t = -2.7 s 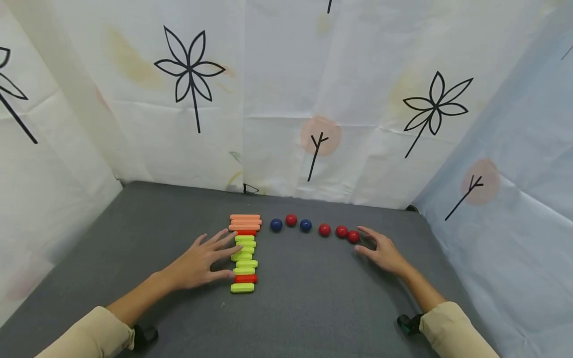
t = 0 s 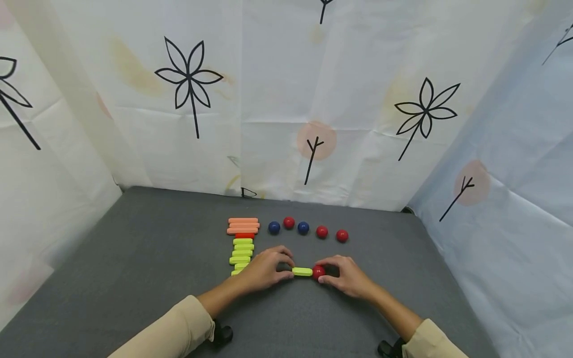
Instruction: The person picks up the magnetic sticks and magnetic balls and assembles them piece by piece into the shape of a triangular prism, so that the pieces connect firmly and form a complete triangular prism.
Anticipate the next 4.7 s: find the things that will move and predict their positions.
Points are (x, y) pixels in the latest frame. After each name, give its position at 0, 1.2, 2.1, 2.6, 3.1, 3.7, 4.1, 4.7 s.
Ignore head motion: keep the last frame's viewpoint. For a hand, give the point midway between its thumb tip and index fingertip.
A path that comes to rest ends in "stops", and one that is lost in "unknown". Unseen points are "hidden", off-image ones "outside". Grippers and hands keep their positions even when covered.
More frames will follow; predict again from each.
red magnetic ball: (319, 272) (319, 271) (323, 267) (325, 273) (325, 280) stops
yellow magnetic stick: (302, 271) (302, 270) (307, 263) (309, 265) (312, 268) stops
blue magnetic ball: (274, 228) (278, 236) (291, 259) (294, 258) (301, 256) stops
red magnetic stick: (244, 282) (244, 282) (244, 282) (244, 282) (245, 281) (255, 283) (290, 280) (308, 282)
left hand: (293, 274) (276, 237) (289, 260) (277, 259) (240, 279) (251, 283) (288, 280) (304, 281)
right hand: (316, 274) (315, 273) (318, 267) (321, 274) (322, 283) stops

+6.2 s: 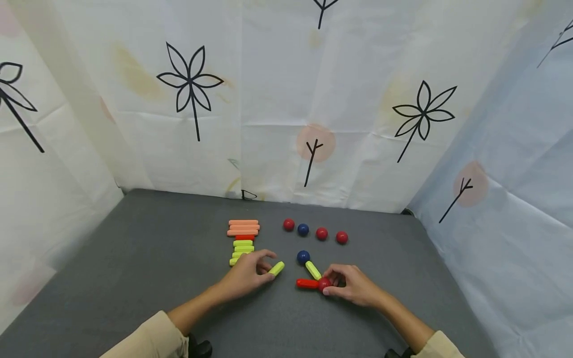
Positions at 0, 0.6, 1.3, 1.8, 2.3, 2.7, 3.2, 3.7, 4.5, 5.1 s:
yellow magnetic stick: (277, 270) (298, 266) stops
red magnetic ball: (288, 225) (288, 225) (288, 225) (289, 224) (278, 247) (284, 278) (289, 282) stops
left hand: (273, 270) (296, 265) (284, 224) (288, 220) (279, 245) (285, 276) (290, 280) (290, 279) (291, 280) (244, 265)
right hand: (322, 287) (322, 288) (322, 287) (322, 288) (322, 288) (323, 287) (321, 286) (303, 254) (310, 264) (320, 280)

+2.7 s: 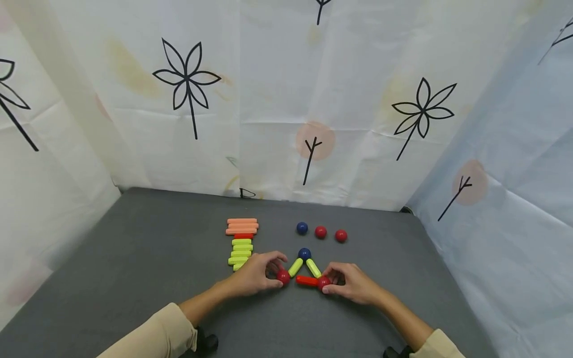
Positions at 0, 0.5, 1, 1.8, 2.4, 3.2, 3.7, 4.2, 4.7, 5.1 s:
yellow magnetic stick: (240, 266) (240, 266) (240, 266) (240, 266) (244, 267) (264, 262) (304, 246) stops
left hand: (283, 275) (289, 279) (289, 278) (290, 279) (242, 264) (262, 262) (303, 250) (303, 247) (252, 248) (245, 263)
right hand: (322, 286) (320, 285) (302, 253) (309, 262) (319, 279) stops

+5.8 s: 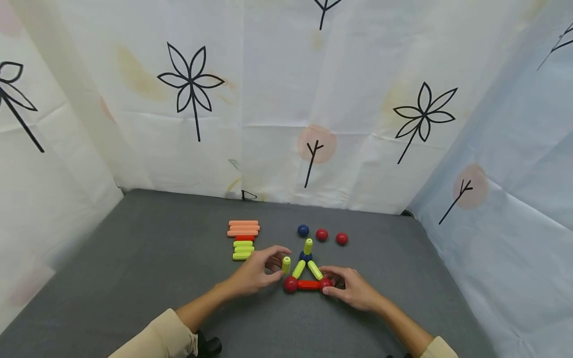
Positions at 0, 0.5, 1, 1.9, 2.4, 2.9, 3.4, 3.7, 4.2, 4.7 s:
yellow magnetic stick: (286, 266) (292, 276) stops
blue magnetic ball: (304, 231) (304, 231) (304, 231) (304, 231) (304, 231) (299, 230) (294, 241) (296, 259) (296, 270) (297, 269)
left hand: (285, 266) (292, 278) (293, 280) (288, 248) (303, 227) (301, 227) (295, 237) (296, 255) (296, 273) (292, 283)

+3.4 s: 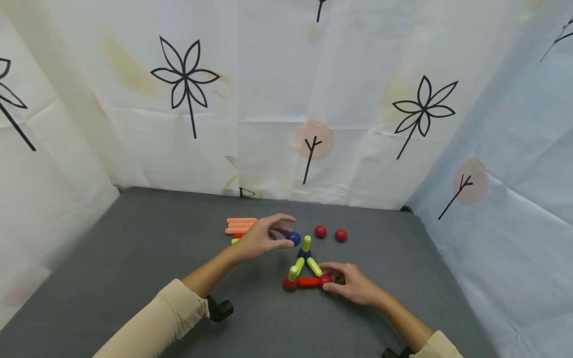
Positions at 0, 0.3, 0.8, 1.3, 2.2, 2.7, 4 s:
blue magnetic ball: (293, 239) (295, 257) (295, 268) stops
red magnetic ball: (341, 235) (341, 235) (341, 235) (341, 235) (340, 235) (320, 222) (308, 233)
left hand: (294, 234) (295, 253) (294, 271) (291, 281) (290, 285) stops
right hand: (320, 278) (320, 278) (319, 277) (320, 277) (339, 234) (317, 225) (318, 276)

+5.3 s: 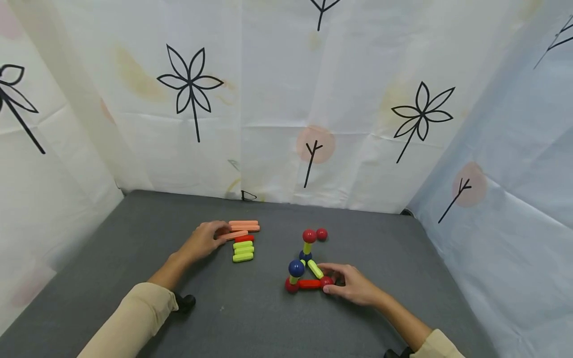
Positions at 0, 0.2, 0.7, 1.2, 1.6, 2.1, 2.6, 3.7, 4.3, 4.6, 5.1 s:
long peach magnetic stick: (233, 235) (227, 237) (255, 231) (294, 247) (299, 253) (302, 253) (303, 252) (303, 252) (303, 252) hidden hidden
yellow magnetic stick: (243, 258) (243, 258) (243, 258) (243, 258) (243, 258) (243, 258) (243, 258) (255, 260) (296, 246) (303, 248) (303, 249)
left hand: (228, 237) (223, 237) (254, 234) (292, 247) (297, 255) (299, 257) (287, 258) (254, 257) (295, 243) stops

